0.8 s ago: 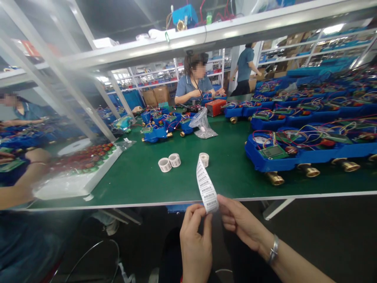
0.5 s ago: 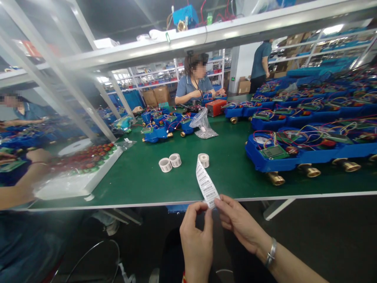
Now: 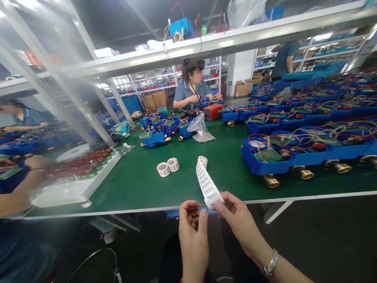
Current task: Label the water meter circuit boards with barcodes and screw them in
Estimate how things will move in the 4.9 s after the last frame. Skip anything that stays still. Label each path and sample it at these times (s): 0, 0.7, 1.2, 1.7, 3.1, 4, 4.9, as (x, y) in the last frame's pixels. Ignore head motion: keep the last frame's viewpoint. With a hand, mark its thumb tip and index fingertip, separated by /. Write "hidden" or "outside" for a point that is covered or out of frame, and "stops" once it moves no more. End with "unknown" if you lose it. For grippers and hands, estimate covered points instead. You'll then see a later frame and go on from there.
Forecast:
white barcode label strip and roll: (208, 186) (207, 182) (200, 179) (204, 185) (201, 176) (210, 194) (214, 185)
left hand: (203, 208)/(198, 205) (210, 201)/(211, 200) (203, 190)/(206, 187) (209, 202)/(210, 199) (205, 187)/(205, 189) (192, 181)/(193, 168) (216, 208)/(217, 207)
right hand: (212, 201)/(213, 205) (217, 195)/(215, 200) (208, 192)/(211, 195) (213, 198)/(218, 206) (207, 169)/(204, 160) (223, 215)/(219, 224) (224, 207)/(215, 210)

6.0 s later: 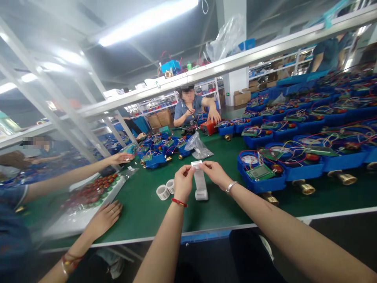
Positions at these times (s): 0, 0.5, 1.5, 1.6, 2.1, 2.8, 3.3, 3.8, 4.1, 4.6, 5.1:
white barcode label strip and roll: (200, 181) (199, 170) (201, 165) stops
left hand: (195, 167)/(195, 169) (196, 154)/(196, 155) (198, 159)/(198, 160) stops
right hand: (197, 165)/(200, 171) (200, 151)/(197, 155) (201, 155)/(199, 160) stops

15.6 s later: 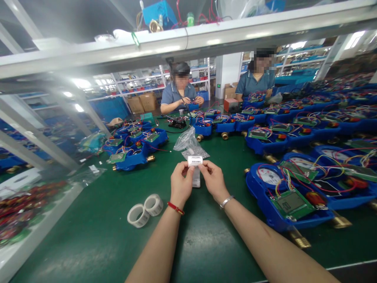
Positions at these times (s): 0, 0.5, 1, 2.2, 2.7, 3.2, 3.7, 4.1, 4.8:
white barcode label strip and roll: (196, 171) (195, 172) (193, 173) (195, 172) (195, 171) (194, 173) (194, 175) (196, 178) (198, 179)
left hand: (193, 167)/(194, 165) (193, 165)/(193, 163) (191, 165)/(194, 165) (192, 167)/(193, 166) (192, 166)/(193, 164) (191, 170)/(192, 168) (188, 172)/(190, 171) (190, 173)/(192, 173) (193, 171)/(194, 173)
right hand: (199, 165)/(195, 166) (197, 167)/(195, 169) (197, 167)/(194, 168) (198, 165)/(194, 166) (197, 165)/(194, 167) (201, 169)/(195, 157) (195, 170)/(191, 159) (192, 171)/(193, 176) (195, 169)/(195, 175)

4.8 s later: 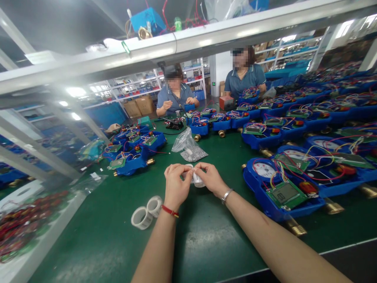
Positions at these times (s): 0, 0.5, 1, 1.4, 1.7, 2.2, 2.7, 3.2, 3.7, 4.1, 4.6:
small white barcode label roll: hidden hidden hidden (184, 170) (180, 169) (169, 179) stops
left hand: (191, 171)/(193, 172) (190, 170)/(192, 170) (187, 169)/(189, 167) (183, 168)/(186, 166) (177, 167)/(179, 165) (167, 174)/(170, 174) (186, 168)/(184, 169) (196, 171)/(192, 169) (193, 167)/(191, 168) (196, 168)/(193, 170) (192, 166)/(192, 167)
right hand: (193, 169)/(194, 174) (193, 168)/(193, 173) (190, 170)/(191, 173) (190, 174)/(193, 172) (192, 171)/(194, 169) (192, 172)/(193, 171) (199, 168)/(200, 165) (198, 168)/(198, 170) (198, 166)/(199, 169) (197, 165)/(201, 166) (193, 170)/(198, 168)

